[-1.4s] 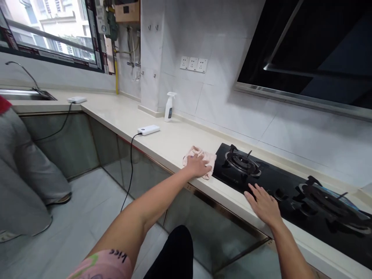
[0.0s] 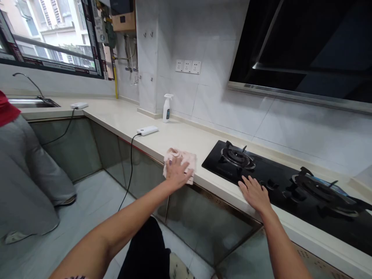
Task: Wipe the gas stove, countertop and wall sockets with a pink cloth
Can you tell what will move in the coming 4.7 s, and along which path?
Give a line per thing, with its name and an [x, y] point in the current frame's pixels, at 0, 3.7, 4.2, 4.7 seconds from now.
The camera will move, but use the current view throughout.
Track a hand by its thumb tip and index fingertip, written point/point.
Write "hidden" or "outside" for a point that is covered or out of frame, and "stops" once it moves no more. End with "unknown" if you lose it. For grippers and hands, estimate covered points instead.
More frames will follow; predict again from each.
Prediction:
pink cloth: [180, 165] [188, 143] stops
white power bank with black cable: [148, 130] [148, 130] [148, 132] [138, 121]
left hand: [191, 170]/[189, 165] [166, 141]/[168, 136] [146, 137]/[148, 132] [136, 126]/[138, 121]

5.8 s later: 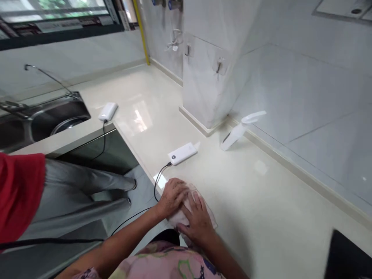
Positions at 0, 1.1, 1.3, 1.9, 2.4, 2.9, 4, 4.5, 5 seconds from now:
pink cloth: [192, 209] [236, 167] [236, 159] [299, 202] [233, 213] hidden hidden hidden hidden
white spray bottle: [235, 134] [235, 134] [235, 134] [235, 134] [235, 134] [235, 134] [243, 197] [243, 199] [233, 167]
left hand: [183, 191]/[187, 189] [206, 184]/[212, 174] [205, 183]/[212, 173] [205, 181]/[210, 172] [206, 182]/[210, 173] [206, 183]/[212, 174] [231, 212]/[224, 184] [239, 216]/[232, 191] [229, 192]/[226, 171]
right hand: [179, 223]/[180, 202] [231, 169]/[232, 159] [234, 161]/[236, 151] [297, 195]/[306, 194] [234, 230]/[234, 216] unknown

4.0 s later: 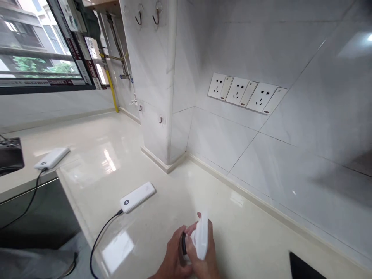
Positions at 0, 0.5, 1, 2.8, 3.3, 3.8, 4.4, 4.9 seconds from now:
white spray bottle: [196, 240] [195, 242] [185, 203] [195, 187] [192, 183] [194, 191] [187, 167] [187, 166]
left hand: [193, 267]/[184, 228] [199, 271]/[193, 235] [188, 238]/[186, 211] unknown
right hand: [188, 233]/[198, 214] [188, 240]/[195, 215] [179, 190]/[184, 181] [194, 178]/[200, 180] [193, 176]/[198, 183] [188, 177]/[195, 175] [181, 153]/[186, 147] [187, 157]/[191, 154]

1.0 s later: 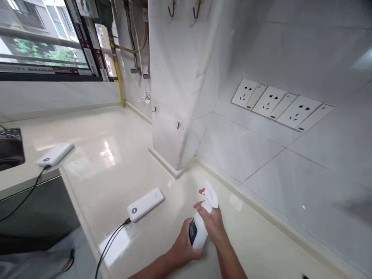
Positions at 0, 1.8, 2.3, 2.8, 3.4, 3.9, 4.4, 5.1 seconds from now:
white spray bottle: [202, 220] [217, 207] [219, 206] [217, 212] [208, 182] [215, 186] [249, 214] [271, 230]
right hand: [197, 206]/[199, 194] [214, 194]/[218, 195] [217, 195]/[220, 201] [212, 195]/[215, 192] [204, 167]/[208, 159] [212, 174]/[215, 169] [249, 195]/[249, 201] [278, 206]/[274, 208]

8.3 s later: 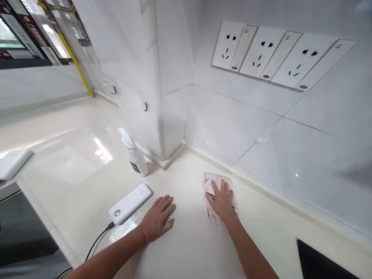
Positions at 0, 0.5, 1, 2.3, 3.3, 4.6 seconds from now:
pink cloth: [220, 197] [183, 176] [251, 217] [270, 256] [175, 192] [245, 254]
left hand: [170, 218]/[175, 207] [169, 217]/[174, 206] [171, 213]/[175, 204] [174, 214]/[176, 205] [172, 216]/[175, 211] [156, 278]/[164, 275]
right hand: [208, 193]/[214, 182] [171, 177]/[173, 167] [243, 214]/[243, 203] [255, 238]/[261, 228] [163, 195]/[159, 184] [237, 242]/[242, 238]

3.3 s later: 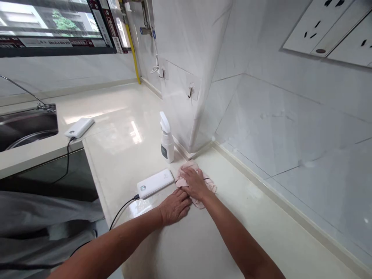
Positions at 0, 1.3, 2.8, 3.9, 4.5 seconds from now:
pink cloth: [195, 184] outside outside hidden outside
left hand: [189, 206]/[192, 203] [167, 258]/[174, 259] [200, 204]/[201, 198] [200, 201]/[202, 193] [200, 202]/[201, 193]
right hand: [183, 183]/[181, 172] [255, 262]/[261, 260] outside unknown

